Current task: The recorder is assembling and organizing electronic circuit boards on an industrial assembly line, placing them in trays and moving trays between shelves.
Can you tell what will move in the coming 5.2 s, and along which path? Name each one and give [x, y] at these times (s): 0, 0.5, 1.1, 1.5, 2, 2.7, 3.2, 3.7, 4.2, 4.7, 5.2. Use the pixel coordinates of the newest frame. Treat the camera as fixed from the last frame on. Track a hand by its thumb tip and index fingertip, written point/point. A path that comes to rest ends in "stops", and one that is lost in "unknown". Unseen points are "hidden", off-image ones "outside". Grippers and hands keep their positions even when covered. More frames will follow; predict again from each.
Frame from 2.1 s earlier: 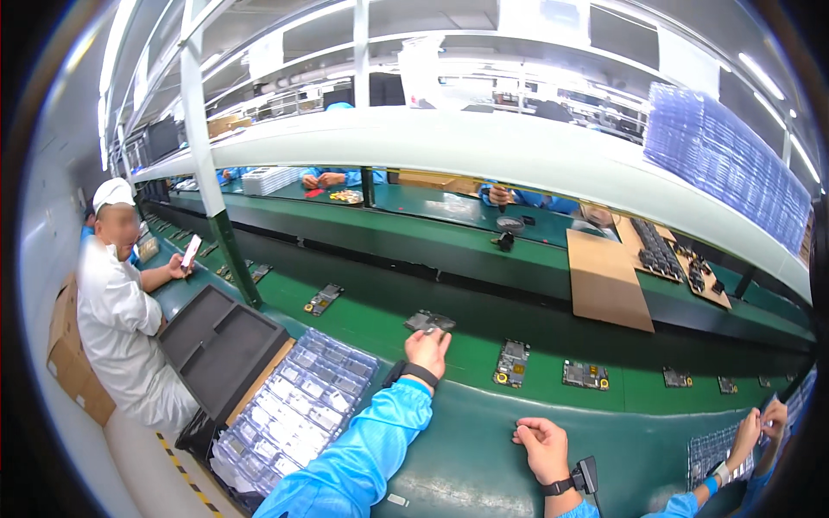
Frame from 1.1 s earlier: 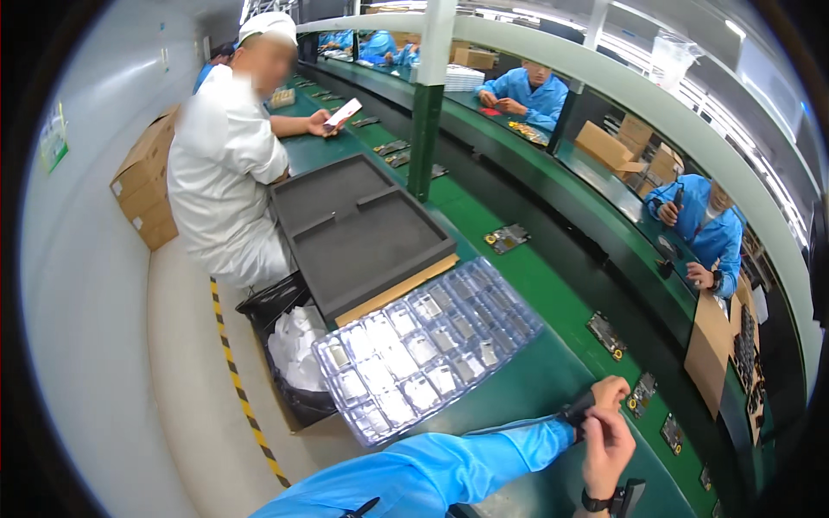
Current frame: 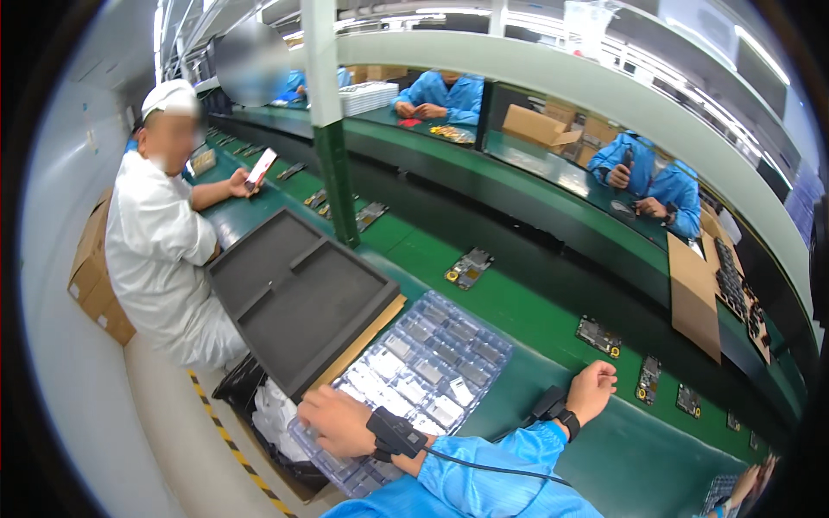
circuit board with yellow ring: [469, 268] [469, 268] [469, 268] [491, 271] [569, 285] [618, 446] [600, 457] [590, 462] [583, 463] [576, 471] [579, 434]
small metal shield cover: [437, 434] [570, 408] [617, 435] [616, 432] [623, 434] [610, 451] [606, 457] [601, 457] [598, 457] [591, 459] [588, 426]
left hand: [607, 377]/[612, 370] [592, 365]/[599, 357] [526, 292]/[523, 276] [453, 272]/[440, 257] [514, 268]/[512, 255] [588, 452]/[597, 431] [584, 465]/[595, 442] [583, 461]/[586, 447] [577, 462]/[580, 448] [577, 456]/[580, 440] [576, 432]/[573, 419]
right hand: [321, 433]/[310, 419] [570, 415]/[575, 400] [610, 446]/[620, 429] [609, 442]/[611, 430] [621, 440]/[621, 433] [603, 469]/[613, 458] [597, 475]/[607, 464] [592, 479]/[602, 467] [594, 475]/[605, 463] [590, 468]/[595, 457] [608, 447]/[617, 428]

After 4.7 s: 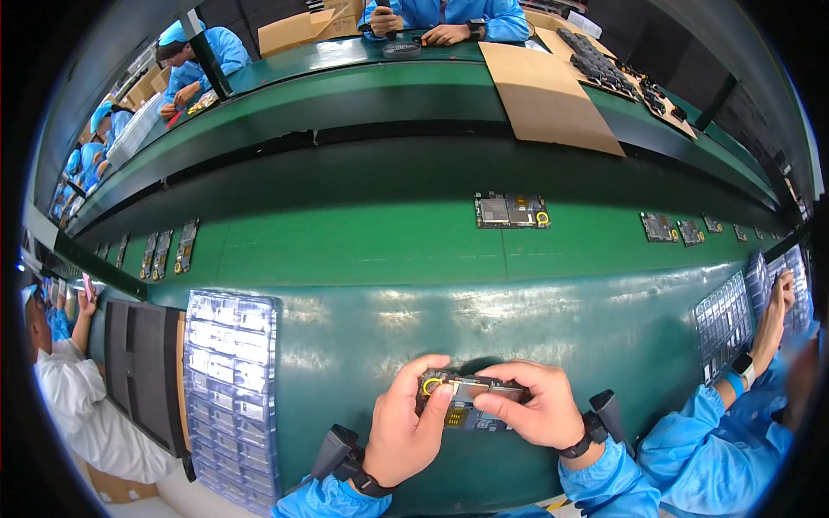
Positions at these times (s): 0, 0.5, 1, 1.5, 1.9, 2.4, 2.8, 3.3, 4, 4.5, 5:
circuit board with yellow ring: [471, 400] [465, 334] [436, 198] [491, 203] stops
clear plastic tray: [232, 399] [232, 399] [232, 399] [232, 417] [213, 405] [224, 403] [236, 391] [235, 401] [178, 415] [126, 471] hidden
small metal shield cover: [470, 391] [450, 338] [391, 209] hidden hidden hidden hidden hidden hidden hidden hidden
left hand: [450, 391]/[444, 366] [435, 355]/[425, 337] [479, 337]/[466, 314] [537, 333]/[504, 304] [542, 313]/[512, 293] [538, 313]/[518, 313] [510, 324]/[519, 316] [522, 319]/[516, 315] [509, 329]/[493, 300] [477, 329]/[476, 325] [467, 332]/[464, 306]
right hand: [481, 398]/[483, 378] [501, 351]/[507, 312] [400, 200]/[396, 190] [269, 300]/[282, 288] [249, 277]/[258, 272] [256, 275]/[266, 269] [278, 271]/[289, 265] [260, 298]/[272, 277] [218, 269]/[233, 269] [784, 158]/[737, 156] unknown

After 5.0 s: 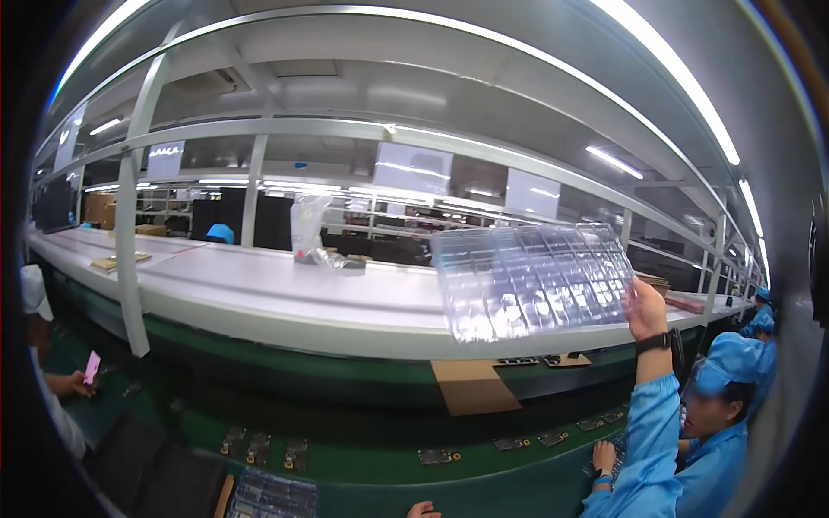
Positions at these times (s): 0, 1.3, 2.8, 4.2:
clear plastic tray: [534, 282] [550, 259] [558, 259] [558, 259]
right hand: [636, 276]/[629, 278] [564, 269]/[563, 273] [445, 468]/[439, 461] [452, 481]/[451, 483]

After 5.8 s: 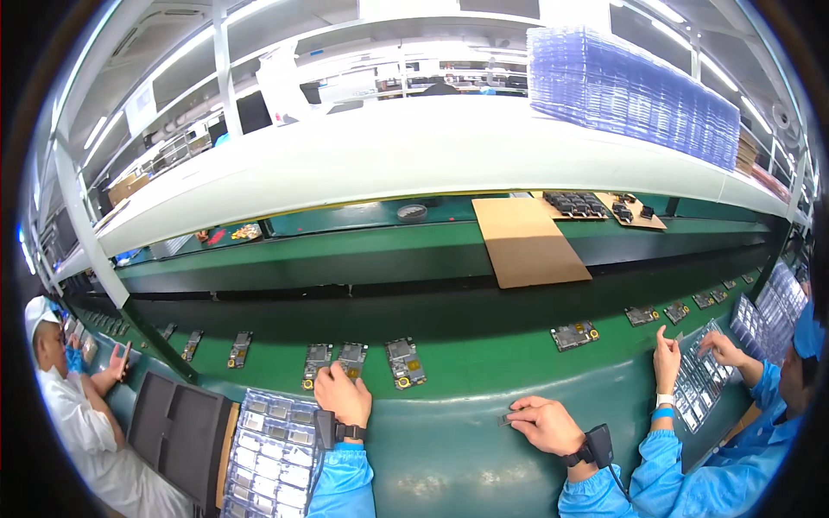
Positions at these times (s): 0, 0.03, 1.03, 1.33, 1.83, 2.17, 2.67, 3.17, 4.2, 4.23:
circuit board with yellow ring: [351, 361] [351, 362] [415, 415] [430, 434] [428, 440] [430, 444] [426, 451] [433, 451] [441, 445] [441, 445]
small metal shield cover: [506, 418] [506, 419] [496, 397] [454, 458] [458, 464] [459, 466] [449, 468] [450, 464] stops
left hand: [356, 381]/[339, 366] [357, 381]/[341, 366] [383, 417]/[371, 400] [429, 451]/[435, 435] [431, 460]/[442, 445] [432, 462]/[441, 446] [439, 469]/[434, 452] [438, 466]/[432, 450] [434, 460]/[431, 441] [434, 460]/[432, 441]
right hand: [515, 425]/[510, 416] [516, 424]/[510, 417] [503, 416]/[506, 402] [471, 471]/[465, 459] [469, 475]/[462, 463] [469, 476]/[461, 466] [461, 484]/[455, 471] [462, 481]/[456, 467] [462, 467]/[465, 447] [464, 466]/[465, 448]

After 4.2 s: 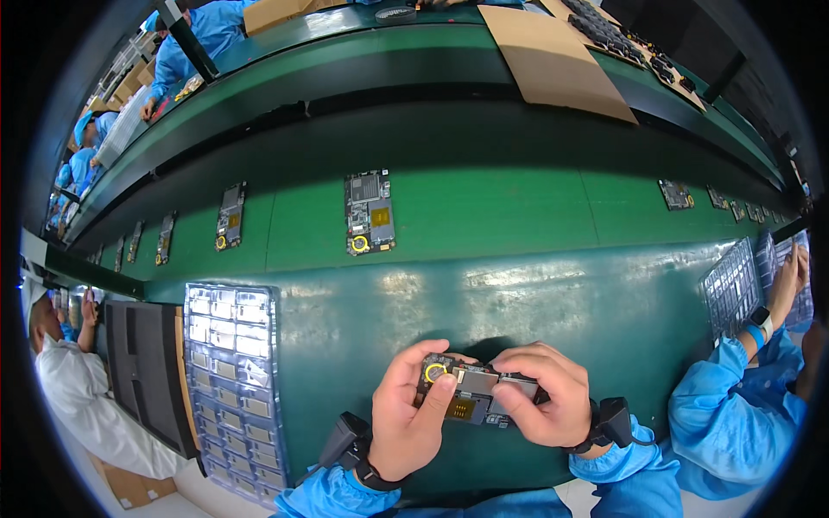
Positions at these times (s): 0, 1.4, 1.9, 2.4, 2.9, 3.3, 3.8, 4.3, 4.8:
circuit board with yellow ring: [477, 391] [464, 387] [462, 387] [490, 365] [500, 308] [427, 195] [406, 200] [405, 190] [483, 164]
circuit board with yellow ring: [231, 215] [231, 215] [231, 215] [231, 215] [231, 215] [231, 215] [231, 215] [231, 215] [314, 200]
small metal shield cover: [477, 382] [464, 380] [463, 378] [472, 370] [472, 324] [395, 203] [386, 198] [389, 189] hidden
left hand: [450, 378]/[444, 342] [445, 392]/[448, 353] [445, 390]/[446, 355] [452, 378]/[459, 342] [450, 336]/[439, 295] [432, 311]/[384, 278] [430, 322]/[391, 284] [409, 296]/[373, 261] [359, 221]/[308, 195]
right hand: [495, 390]/[499, 363] [484, 381]/[492, 369] [485, 381]/[491, 371] [490, 376]/[496, 368] [502, 333]/[508, 296] [431, 201]/[437, 170] [413, 189]/[427, 168] [425, 178]/[445, 147] [490, 123]/[495, 116]

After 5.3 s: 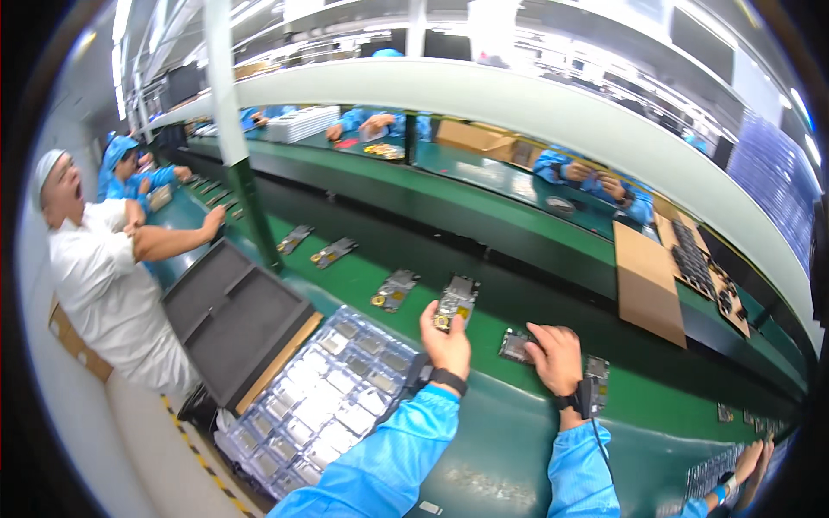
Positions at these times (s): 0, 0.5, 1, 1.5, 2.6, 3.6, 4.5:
circuit board with yellow ring: [523, 347] [553, 360] stops
circuit board with yellow ring: [456, 303] [516, 322] [516, 327] [558, 388] [538, 466] [538, 467] [541, 461]
small metal shield cover: hidden hidden [393, 362] [567, 429] [526, 475] [530, 475] [529, 468]
left hand: [460, 317]/[439, 301] [514, 330]/[503, 305] [515, 336]/[511, 312] [550, 364]/[554, 369] [513, 469]/[533, 457] [524, 470]/[531, 461] [520, 470]/[533, 442]
right hand: [530, 347]/[533, 328] [413, 370]/[413, 361] [399, 365]/[404, 359] [570, 421]/[577, 408] [528, 493]/[534, 480] [527, 494]/[532, 481] [533, 479]/[542, 467]

